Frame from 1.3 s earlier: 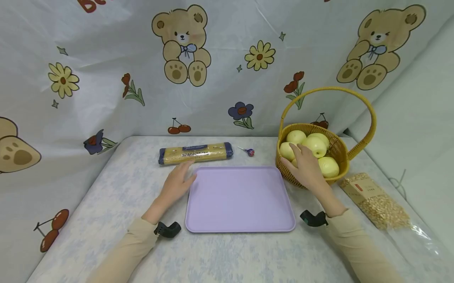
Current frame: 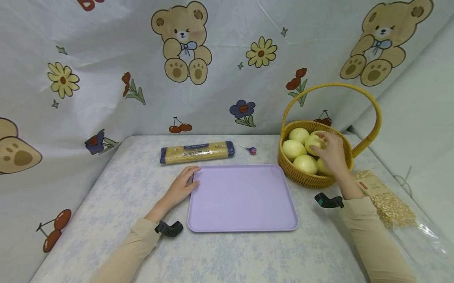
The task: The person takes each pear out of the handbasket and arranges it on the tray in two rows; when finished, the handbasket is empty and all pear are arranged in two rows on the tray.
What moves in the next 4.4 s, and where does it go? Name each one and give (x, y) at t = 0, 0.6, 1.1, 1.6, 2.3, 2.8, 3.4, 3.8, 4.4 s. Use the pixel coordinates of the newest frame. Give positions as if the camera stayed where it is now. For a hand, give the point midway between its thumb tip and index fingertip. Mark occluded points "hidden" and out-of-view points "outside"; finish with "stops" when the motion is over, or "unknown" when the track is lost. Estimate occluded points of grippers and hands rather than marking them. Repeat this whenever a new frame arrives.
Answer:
pale yellow pear: (316, 144) (316, 143) (317, 141) (318, 138) (280, 146) (241, 163) (224, 174) (224, 175) (222, 180)
right hand: (317, 140) (318, 139) (320, 138) (322, 131) (281, 143) (241, 162) (224, 171) stops

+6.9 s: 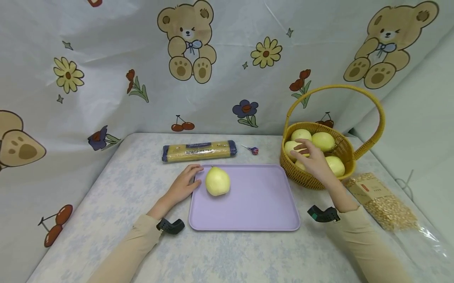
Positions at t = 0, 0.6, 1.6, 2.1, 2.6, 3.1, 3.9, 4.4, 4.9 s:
pale yellow pear: (305, 164) (305, 164) (307, 164) (307, 163) (310, 159) (306, 154) (264, 164) (253, 174) (248, 178)
right hand: (297, 145) (313, 147) (308, 158) (308, 158) (311, 152) (308, 146) (264, 159) (252, 169) (247, 173)

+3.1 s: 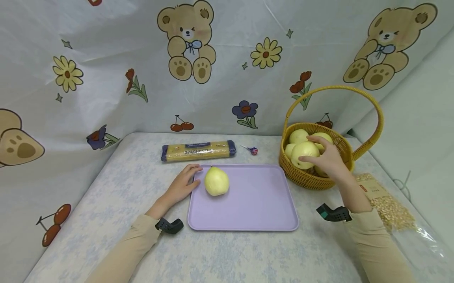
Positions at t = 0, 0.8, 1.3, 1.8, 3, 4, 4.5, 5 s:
pale yellow pear: (305, 155) (263, 165) (252, 174) (247, 178) stops
right hand: (308, 146) (263, 159) (251, 169) (246, 174) (247, 171) (316, 145) (330, 145) (329, 152)

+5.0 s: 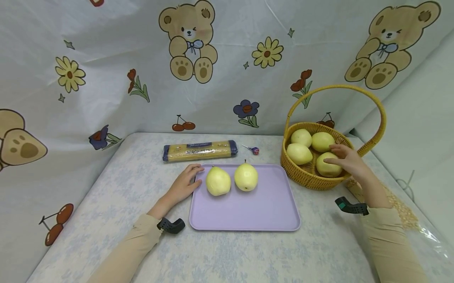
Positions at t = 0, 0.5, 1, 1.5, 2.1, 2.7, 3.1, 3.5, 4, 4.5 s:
pale yellow pear: (328, 164) (327, 165) (326, 165) (325, 165) (325, 152) (295, 159) (281, 169) (274, 176) (273, 177) (270, 177)
right hand: (331, 152) (326, 159) (324, 161) (324, 159) (326, 145) (296, 153) (281, 164) (273, 172) stops

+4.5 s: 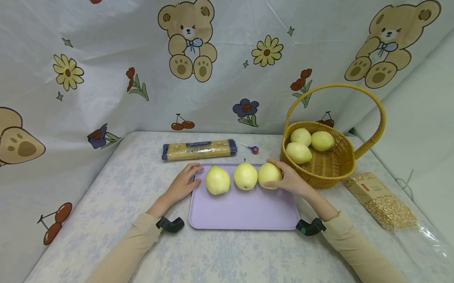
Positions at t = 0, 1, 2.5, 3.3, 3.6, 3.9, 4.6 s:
right hand: (269, 172) (276, 163) (304, 137) (301, 146) (305, 146) (304, 143) (298, 151)

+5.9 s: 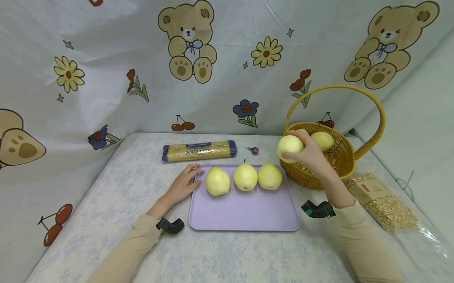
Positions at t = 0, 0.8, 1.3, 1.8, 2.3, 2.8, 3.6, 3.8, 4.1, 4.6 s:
pale yellow pear: (290, 149) (245, 182) (224, 212) (221, 212) (219, 210) (216, 213) stops
right hand: (289, 142) (241, 180) (219, 213) (217, 213) (214, 209) (214, 212) (223, 201) (230, 191) (247, 167) (281, 127)

